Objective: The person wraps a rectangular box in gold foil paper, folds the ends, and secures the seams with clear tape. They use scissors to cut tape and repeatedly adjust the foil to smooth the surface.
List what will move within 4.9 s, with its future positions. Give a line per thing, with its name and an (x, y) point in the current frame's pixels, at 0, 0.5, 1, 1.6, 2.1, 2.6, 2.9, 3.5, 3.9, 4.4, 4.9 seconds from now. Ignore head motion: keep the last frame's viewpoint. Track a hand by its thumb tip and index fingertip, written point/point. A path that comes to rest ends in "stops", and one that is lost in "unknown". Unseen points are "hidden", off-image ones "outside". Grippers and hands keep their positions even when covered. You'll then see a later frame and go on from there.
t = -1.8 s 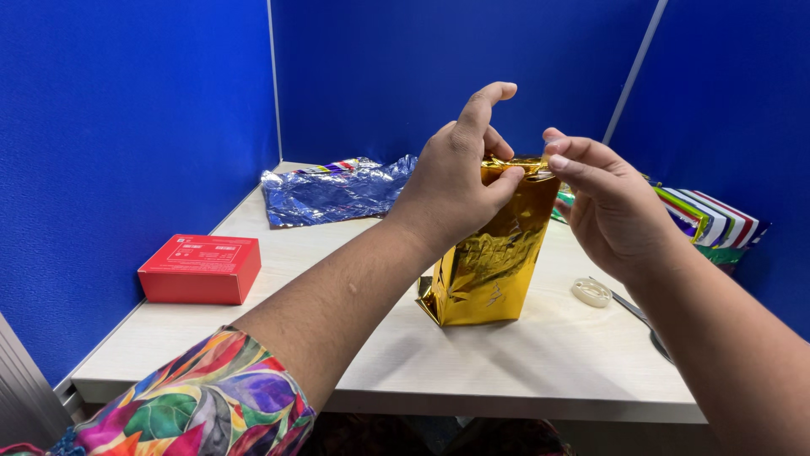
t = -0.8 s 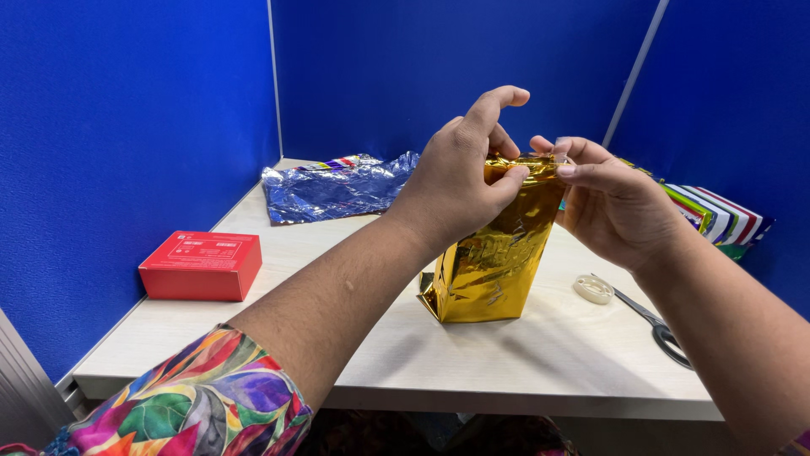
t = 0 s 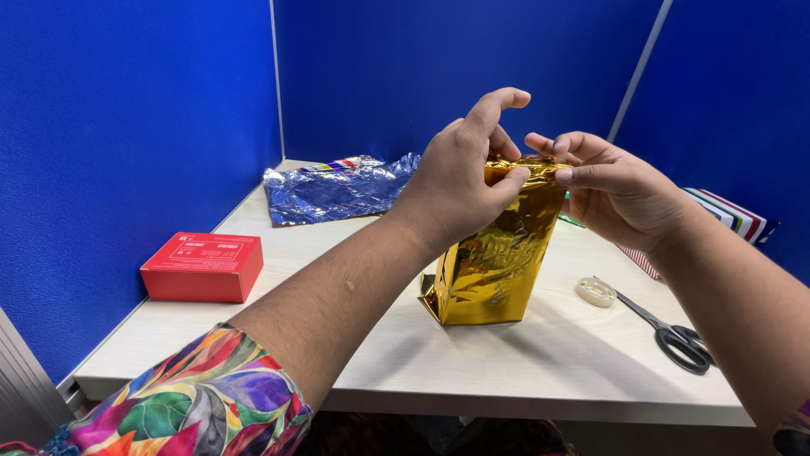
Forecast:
gold foil-wrapped box: (499, 248) (499, 247) (500, 245) (501, 246) (499, 244) (516, 288) (477, 216) (477, 216) (477, 216) (477, 216) (492, 243)
clear tape roll: (596, 293) (596, 293) (596, 293) (596, 293) (596, 293) (596, 293) (598, 287) (602, 276) (579, 271) (574, 273) (580, 275)
left hand: (522, 170)/(524, 96) (523, 170)/(525, 98) (524, 169)/(529, 97) (526, 171)/(530, 100) (538, 163)/(525, 85) (563, 195)/(596, 152) (618, 336)/(651, 326) (558, 291)/(551, 266) (548, 269)/(543, 267) (561, 273)/(550, 264) (564, 287)/(557, 279)
right hand: (558, 174)/(563, 158) (559, 158)/(556, 160) (556, 155)/(540, 142) (543, 150)/(529, 142) (628, 111)/(575, 137) (646, 279)/(647, 266) (634, 310)/(635, 278) (605, 292)/(598, 281) (580, 288)/(575, 277) (570, 293)/(576, 292) (567, 300)/(570, 289)

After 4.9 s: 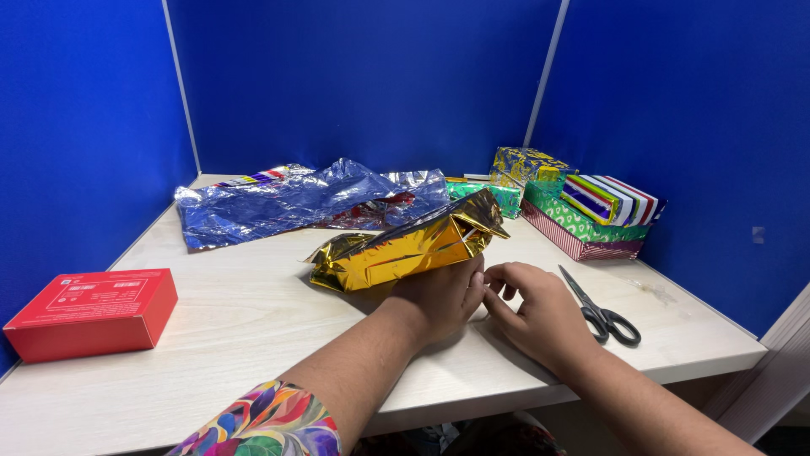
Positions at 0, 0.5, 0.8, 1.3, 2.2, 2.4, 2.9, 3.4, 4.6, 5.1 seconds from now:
gold foil-wrapped box: (408, 247) (372, 228) (390, 232) (360, 238) stops
clear tape roll: (483, 273) (487, 276) (489, 286) (488, 289) (495, 295) (498, 298) (498, 293) (479, 292) (483, 316) (485, 312)
black-handled scissors: (595, 310) (595, 310) (595, 310) (595, 310) (595, 310) (595, 310) (595, 310) (595, 310) (597, 311) (597, 294)
left hand: (481, 281)/(475, 273) (491, 283)/(479, 234) (508, 296)/(506, 247) (513, 297)/(494, 255) (531, 313)/(509, 249) (525, 305)/(507, 246) (512, 286)/(498, 245) (499, 300)/(497, 251) (505, 299)/(501, 264) (502, 299)/(498, 262)
right hand: (484, 293)/(487, 282) (504, 271)/(506, 268) (506, 274)/(505, 269) (511, 275)/(504, 275) (516, 266)/(510, 268) (517, 269)/(510, 270) (516, 269)/(510, 270) (523, 264)/(514, 267) (597, 325)/(634, 329) (618, 306)/(625, 313)

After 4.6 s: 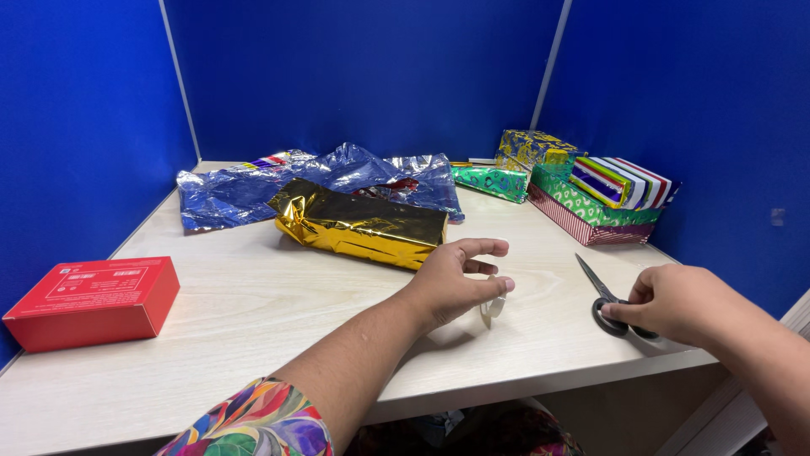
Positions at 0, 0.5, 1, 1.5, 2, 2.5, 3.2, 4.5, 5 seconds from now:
clear tape roll: (491, 305) (491, 301) (491, 302) (491, 304) (494, 284) (494, 276) (530, 270) hidden hidden
black-handled scissors: (609, 300) (608, 282) (589, 302) (584, 306) (578, 283) (567, 288) stops
piece of clear tape: hidden hidden hidden hidden (475, 212) (463, 209) (450, 192) (494, 229) (531, 236)
left hand: (512, 288)/(508, 252) (510, 288)/(505, 250) (512, 290)/(509, 250) (512, 291)/(501, 239) (511, 282)/(474, 209) (505, 270)/(466, 202) (482, 249)/(447, 182) (489, 285)/(493, 204) (408, 272)/(418, 229)
right hand: (607, 314)/(645, 318) (630, 295)/(636, 302) (592, 320)/(606, 326) (587, 324)/(609, 333) (586, 294)/(605, 278) (505, 293)/(494, 285) (530, 285)/(533, 259) (513, 236)/(505, 245) (526, 239)/(523, 215)

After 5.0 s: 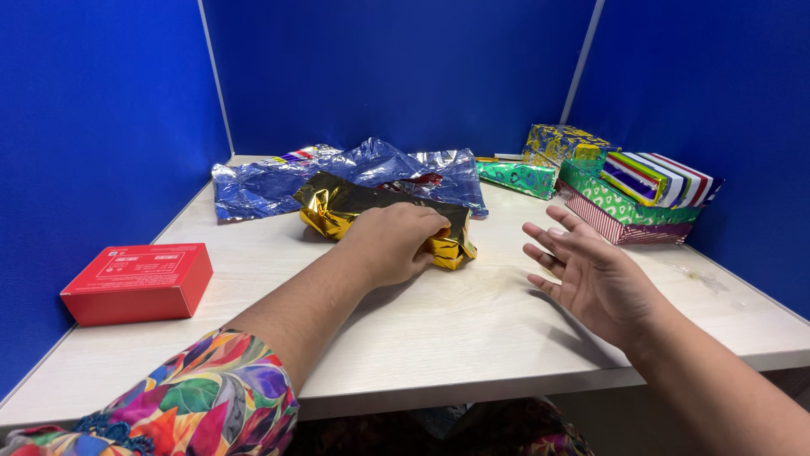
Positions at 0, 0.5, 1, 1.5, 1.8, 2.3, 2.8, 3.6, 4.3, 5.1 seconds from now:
gold foil-wrapped box: (386, 213) (486, 207) (494, 231) (490, 242) (481, 252) (485, 265) (482, 271) (482, 263) (477, 242) (461, 234)
piece of clear tape: (558, 232) (596, 144) (574, 131) (591, 113) (585, 107) (557, 139) hidden hidden hidden hidden
left hand: (430, 266)/(441, 223) (495, 175)/(476, 120) (512, 173)/(482, 101) (515, 178)/(504, 158) (535, 179)/(516, 162) (561, 187)/(539, 170) (563, 189)/(544, 172) (543, 187)/(523, 169) (519, 172)/(504, 148) (480, 164)/(465, 155)
right hand: (553, 235)/(551, 210) (551, 187)/(578, 156) (541, 169)/(552, 136) (543, 170)/(572, 125) (623, 119)/(609, 127) (564, 131)/(561, 151) (553, 143)/(549, 158) (554, 153)/(537, 166) (523, 156)/(517, 173) (501, 185)/(495, 216)

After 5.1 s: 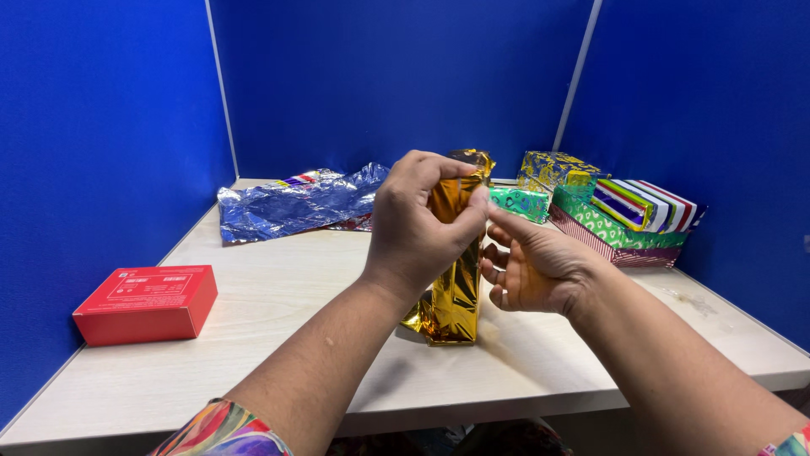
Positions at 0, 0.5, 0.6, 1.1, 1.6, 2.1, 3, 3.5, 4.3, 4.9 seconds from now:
gold foil-wrapped box: (456, 253) (399, 261) (403, 272) (397, 263) (456, 236) (472, 297) (491, 339) (493, 333) (505, 329) (515, 320)
left hand: (473, 189)/(460, 180) (323, 222)/(314, 218) (327, 232)/(311, 217) (413, 303)/(438, 246) (423, 181)/(419, 169) (425, 203)/(419, 199) (441, 198)/(439, 212) (420, 219)/(427, 236) (403, 238)/(437, 203) (392, 201)/(398, 190)
right hand: (494, 206)/(489, 236) (479, 297)/(473, 306) (481, 295)/(481, 303) (518, 298)/(516, 284) (528, 271)/(512, 259) (520, 293)/(493, 277) (535, 306)/(490, 291) (543, 301)/(495, 286) (560, 296)/(507, 284) (566, 287)/(526, 289)

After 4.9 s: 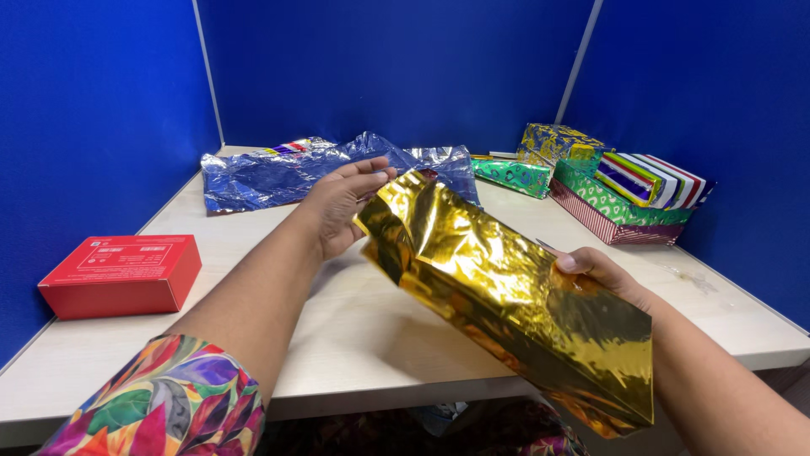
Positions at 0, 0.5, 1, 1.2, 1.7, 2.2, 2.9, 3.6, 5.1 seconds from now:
gold foil-wrapped box: (509, 294) (546, 265) (496, 242) (514, 170) (455, 203) (359, 202) (361, 235) stops
clear tape roll: hidden hidden hidden hidden hidden (551, 259) (552, 262) (534, 246) (518, 252)
left hand: (385, 172)/(390, 160) (420, 185)/(432, 181) (378, 153)/(373, 186) (446, 173)/(390, 172) (426, 165)/(412, 165) (331, 151)/(337, 170) (347, 154)/(318, 137) (537, 268)/(527, 223) (505, 244)/(504, 245)
right hand: (561, 261)/(521, 263) (585, 239)/(536, 248) (553, 242)/(518, 236) (524, 228)/(545, 189) (488, 273)/(517, 221) (547, 261)/(564, 244) (551, 292)/(557, 260) (548, 261)/(545, 250) (526, 266)/(527, 252)

